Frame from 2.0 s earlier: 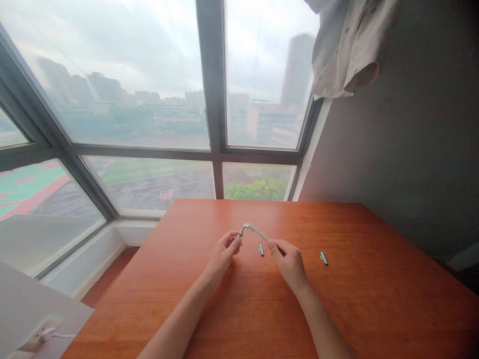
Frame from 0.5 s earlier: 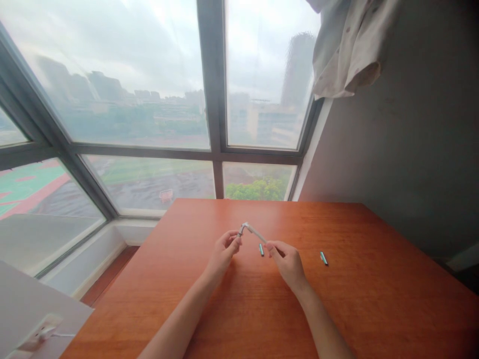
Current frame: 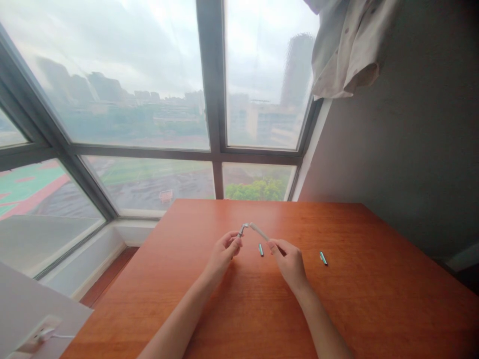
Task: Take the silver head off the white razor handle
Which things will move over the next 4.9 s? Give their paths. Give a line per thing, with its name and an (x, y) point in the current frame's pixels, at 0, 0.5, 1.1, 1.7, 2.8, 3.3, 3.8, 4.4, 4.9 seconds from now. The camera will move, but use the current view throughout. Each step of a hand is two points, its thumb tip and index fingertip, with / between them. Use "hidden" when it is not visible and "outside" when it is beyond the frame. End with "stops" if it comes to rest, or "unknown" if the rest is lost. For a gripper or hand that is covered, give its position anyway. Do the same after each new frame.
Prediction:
left hand: (242, 239)/(244, 237) (242, 239)/(246, 238) (244, 240)/(248, 241) (243, 240)/(249, 241) (245, 240)/(250, 243) (243, 239)/(249, 243) (244, 239)/(249, 244) (244, 240)/(251, 245) (244, 241)/(246, 238)

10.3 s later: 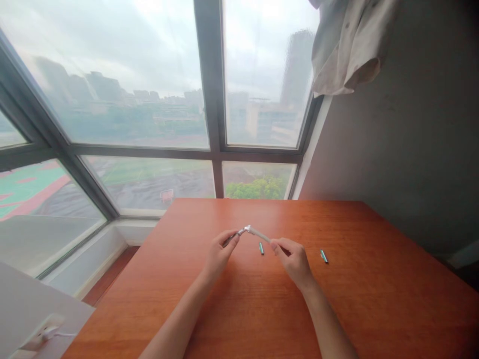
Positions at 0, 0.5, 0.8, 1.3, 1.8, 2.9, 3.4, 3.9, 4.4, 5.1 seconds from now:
white toothbrush: (269, 240) (270, 242) (272, 238) (272, 238) (270, 240) (309, 245) (307, 249) (307, 250) (309, 254) (309, 254)
left hand: (240, 238)/(242, 234) (240, 239)/(243, 235) (241, 238)/(245, 237) (241, 236)/(248, 238) (243, 239)/(251, 240) (241, 236)/(247, 237) stops
right hand: (273, 243)/(270, 251) (273, 244)/(268, 249) (274, 242)/(269, 244) (274, 242)/(269, 243) (271, 243)/(266, 244) (309, 244)/(307, 248) (307, 246)/(307, 251) (307, 249)/(305, 250) (272, 258)/(267, 252) (264, 253)/(264, 253)

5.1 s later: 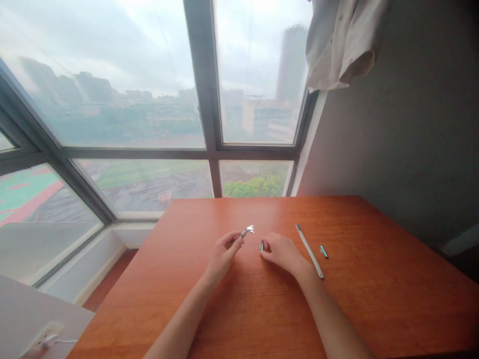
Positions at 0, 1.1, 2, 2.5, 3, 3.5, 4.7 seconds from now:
white razor handle: (239, 237) (249, 241) (248, 240) (248, 241) (248, 241) (248, 242) (254, 254)
silver razor head: (262, 246) (265, 233) (264, 233) (264, 233) (263, 233) (262, 234) (258, 229)
left hand: (244, 240)/(245, 235) (253, 247)/(255, 240) (251, 246)/(255, 239) (251, 246)/(255, 240) (251, 247)/(255, 242) (251, 247)/(254, 245) (256, 246)/(258, 238)
right hand: (264, 251)/(264, 251) (269, 241)/(263, 226) (268, 241)/(262, 227) (268, 242)/(262, 228) (267, 242)/(261, 228) (266, 242)/(259, 228) (255, 242)/(251, 249)

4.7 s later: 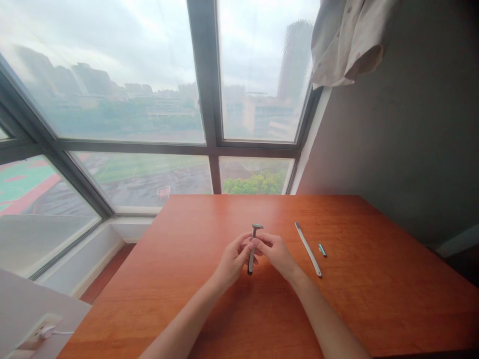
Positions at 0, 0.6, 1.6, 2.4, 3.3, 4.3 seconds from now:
white razor handle: (252, 251) (295, 232) (296, 244) stops
silver razor head: (257, 226) (283, 219) (287, 227) stops
left hand: (255, 244)/(257, 235) (255, 247)/(257, 246) (250, 246)/(254, 242) (250, 251)/(256, 252) stops
right hand: (254, 239)/(250, 247) (290, 229)/(288, 234) (267, 233)/(266, 241) (254, 243)/(254, 255) stops

